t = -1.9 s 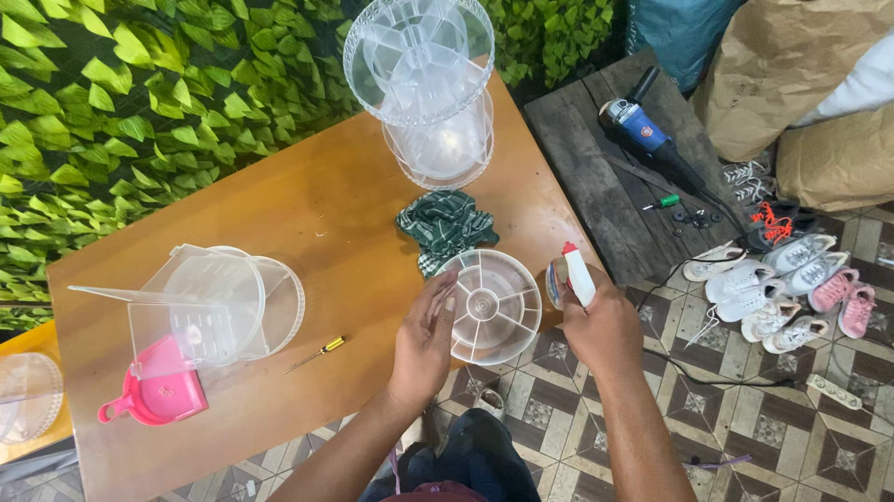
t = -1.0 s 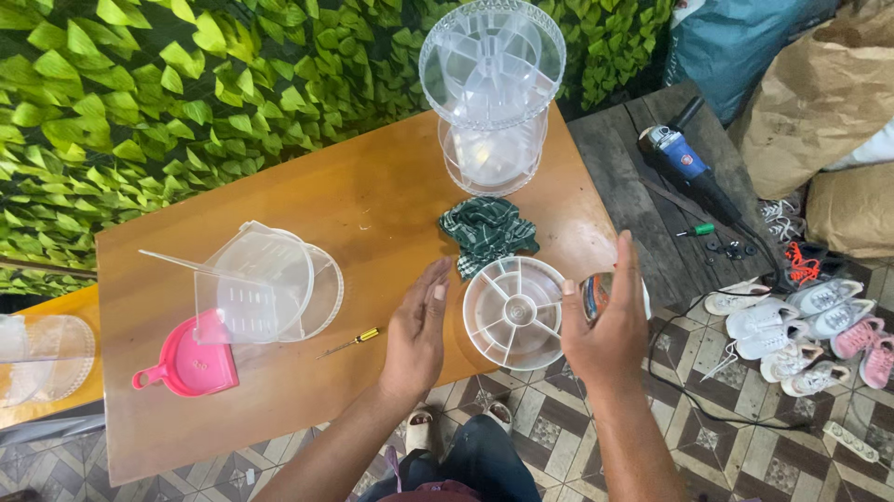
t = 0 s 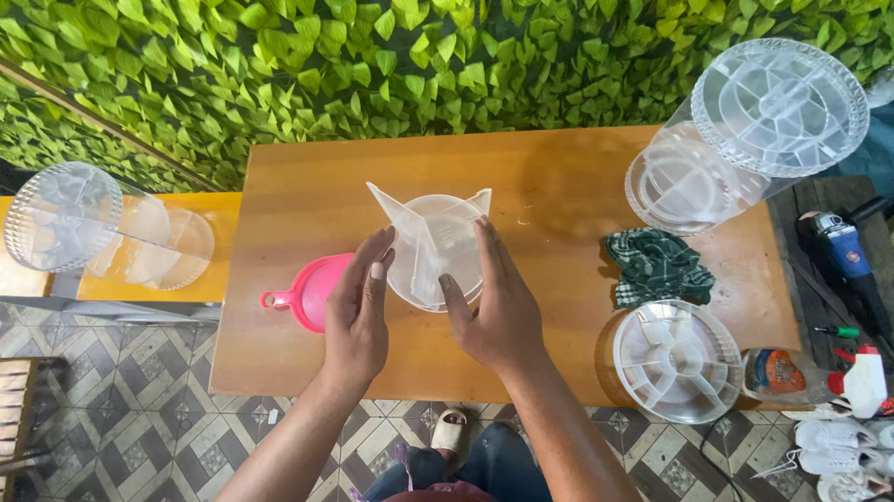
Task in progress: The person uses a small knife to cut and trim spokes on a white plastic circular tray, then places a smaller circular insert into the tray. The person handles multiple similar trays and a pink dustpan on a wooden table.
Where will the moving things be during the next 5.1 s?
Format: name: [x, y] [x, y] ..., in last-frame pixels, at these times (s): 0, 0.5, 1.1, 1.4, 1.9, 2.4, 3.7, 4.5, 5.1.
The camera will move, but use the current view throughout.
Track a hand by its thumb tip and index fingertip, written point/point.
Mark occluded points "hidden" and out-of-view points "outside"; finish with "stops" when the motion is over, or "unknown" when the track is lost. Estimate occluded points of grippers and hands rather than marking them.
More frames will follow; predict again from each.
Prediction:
clear round tray with three upright dividers: [436, 252] [436, 252] [436, 252] [441, 256] [449, 257] stops
left hand: [379, 267]/[381, 235] [390, 283]/[397, 262] [415, 302]/[424, 284] [426, 311]/[430, 292] [460, 305]/[461, 285] [448, 285]/[455, 264] [445, 266]/[452, 272] [444, 271]/[450, 272] [449, 272]/[454, 273]
right hand: [447, 277]/[483, 220] [435, 292]/[453, 251] [443, 298]/[449, 270] [474, 290]/[502, 267] [495, 267]/[501, 240] [498, 264]/[505, 234] [465, 298]/[460, 269] stops

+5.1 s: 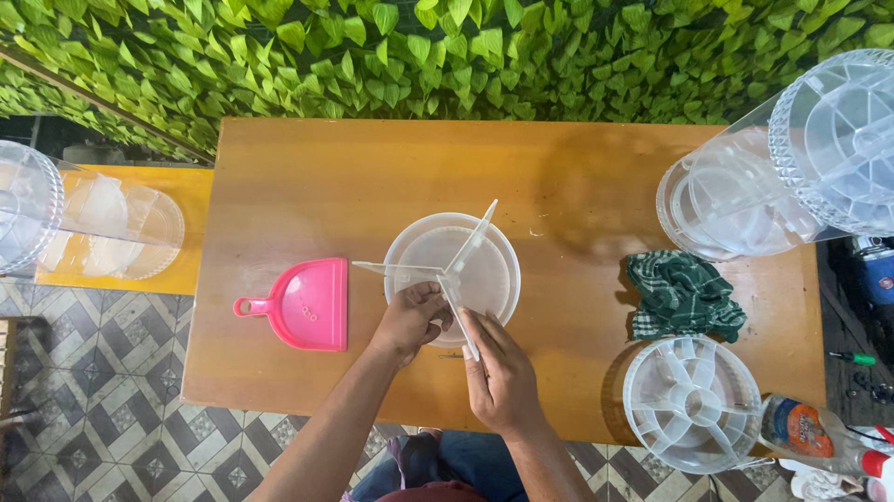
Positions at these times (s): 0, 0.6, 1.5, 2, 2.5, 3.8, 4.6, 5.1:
left hand: [445, 295]/[451, 295] [448, 292]/[443, 295] [433, 290]/[434, 299] [438, 310]/[451, 317] [406, 318]/[409, 322] [295, 331]/[290, 321] [288, 328]/[281, 317] [388, 298]/[361, 262]
right hand: [468, 345]/[463, 311] [467, 346]/[464, 311] [467, 349]/[463, 311] [466, 346]/[462, 309] [477, 349]/[482, 312] [308, 330]/[307, 316] [355, 358]/[349, 340] [515, 345]/[513, 318]

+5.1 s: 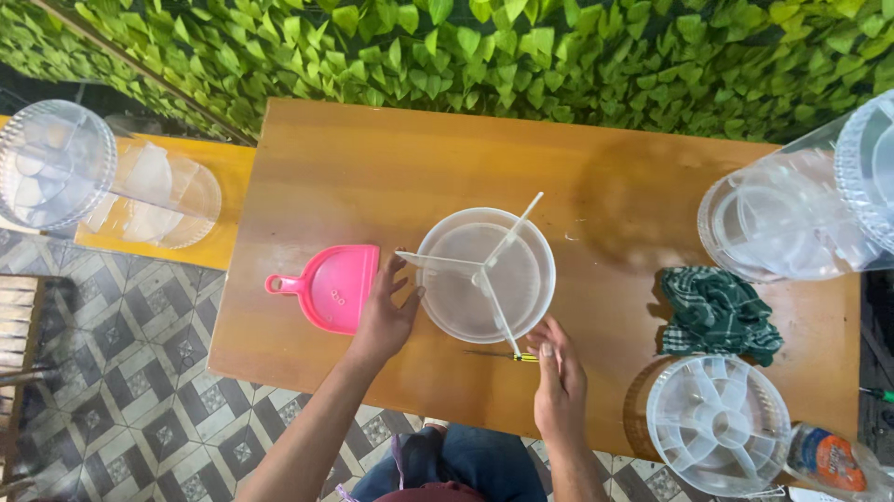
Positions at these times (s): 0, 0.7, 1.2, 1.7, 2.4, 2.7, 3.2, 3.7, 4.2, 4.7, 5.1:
clear round tray with three upright dividers: [485, 275] [489, 272] [481, 278] [488, 259] [486, 264] [486, 263] [501, 256] [507, 260] [505, 257] [507, 260] [498, 256]
left hand: [422, 288]/[398, 249] [425, 272]/[418, 258] [416, 260]/[419, 239] [433, 292]/[427, 286] [418, 296]/[422, 284] [441, 305]/[444, 305] [481, 318]/[488, 317] [437, 263]/[442, 259] [438, 263]/[438, 248] [466, 309]/[464, 289] [457, 302]/[456, 296]
right hand: [547, 348]/[546, 321] [538, 304]/[533, 296] [515, 322]/[513, 320] [545, 249]/[544, 237] [513, 329]/[502, 324] [518, 315]/[515, 303] [560, 272]/[554, 257] [561, 291]/[556, 289] [544, 304]/[533, 297] [563, 265]/[558, 249] [581, 279]/[565, 281]

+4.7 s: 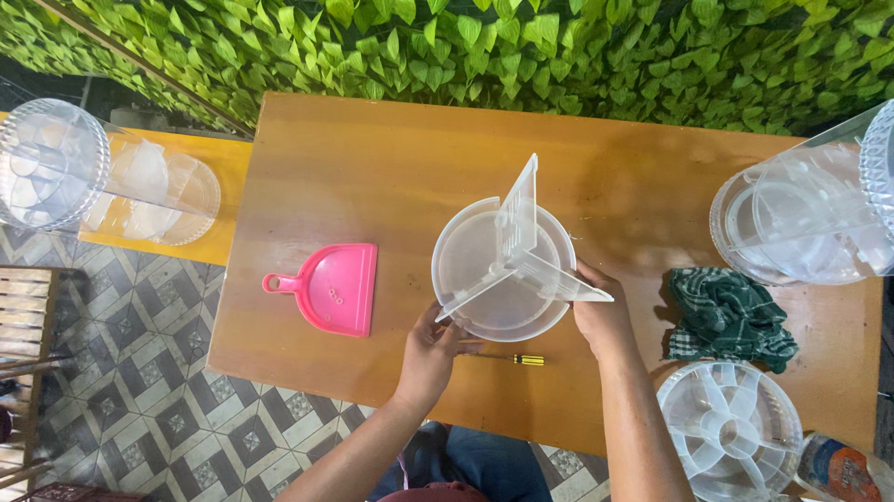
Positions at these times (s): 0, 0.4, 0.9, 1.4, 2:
left hand: [461, 319]/[460, 297] [452, 312]/[452, 305] [435, 301]/[445, 292] [443, 299]/[444, 290] [475, 339]/[478, 331]
right hand: [563, 273]/[557, 255] [582, 286]/[565, 288] [498, 322]/[489, 321] [503, 321]/[496, 321] [540, 310]/[534, 307]

